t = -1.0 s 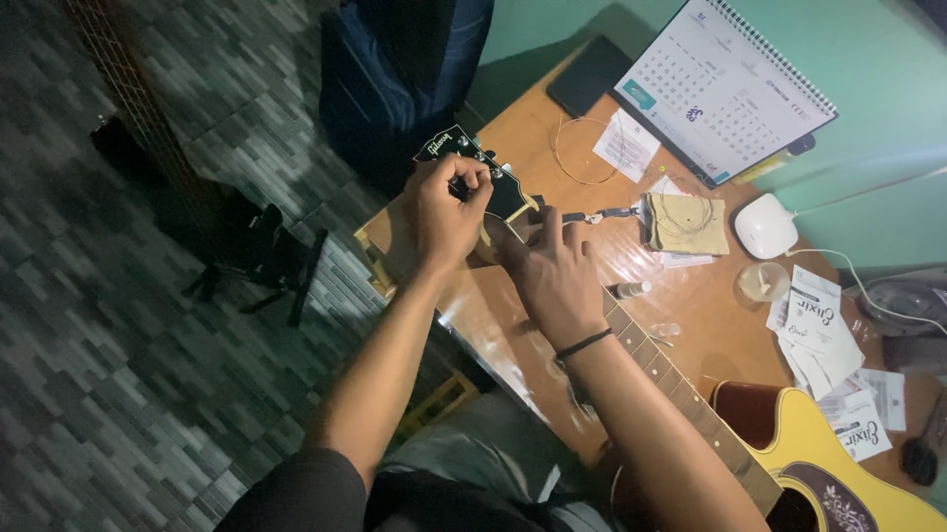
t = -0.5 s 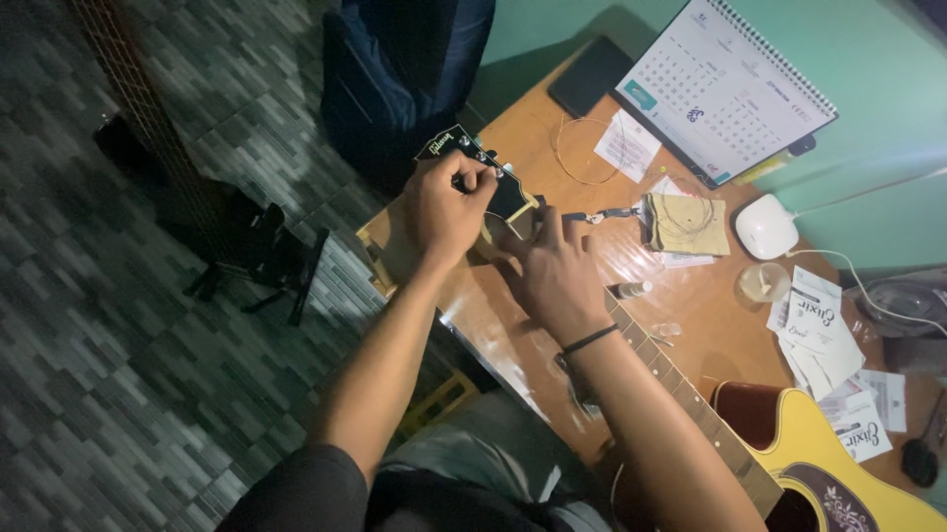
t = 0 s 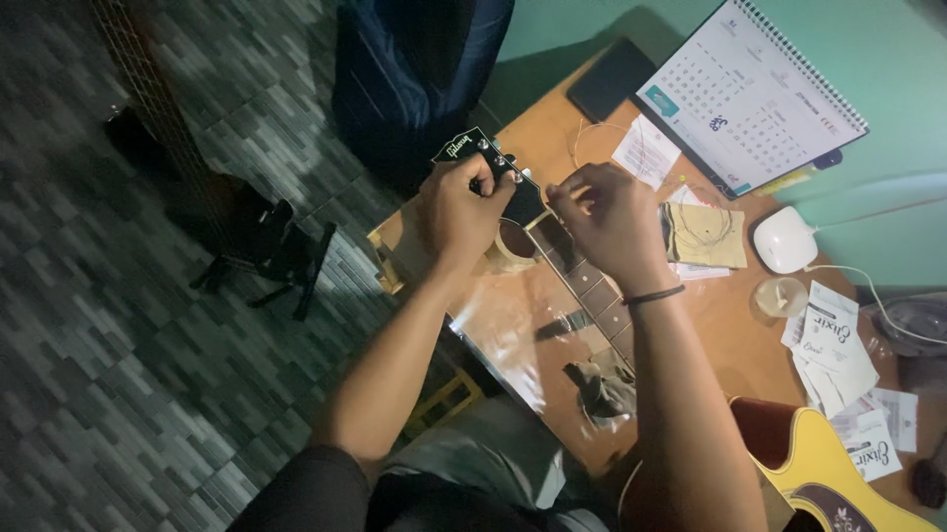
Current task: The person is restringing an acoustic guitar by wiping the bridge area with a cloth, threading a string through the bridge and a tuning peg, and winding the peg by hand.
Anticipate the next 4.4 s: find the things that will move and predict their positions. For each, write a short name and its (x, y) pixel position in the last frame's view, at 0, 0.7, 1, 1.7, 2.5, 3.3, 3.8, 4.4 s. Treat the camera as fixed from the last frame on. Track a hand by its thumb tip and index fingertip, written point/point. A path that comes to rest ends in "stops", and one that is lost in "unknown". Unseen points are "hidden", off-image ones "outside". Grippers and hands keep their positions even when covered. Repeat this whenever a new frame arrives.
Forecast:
right hand: (558, 196)/(555, 199) (525, 162)/(533, 188) (522, 160)/(532, 193) (527, 168)/(528, 179) (532, 178)/(529, 186) (528, 172)/(526, 187) (537, 186)/(521, 174) (531, 176)/(529, 167)

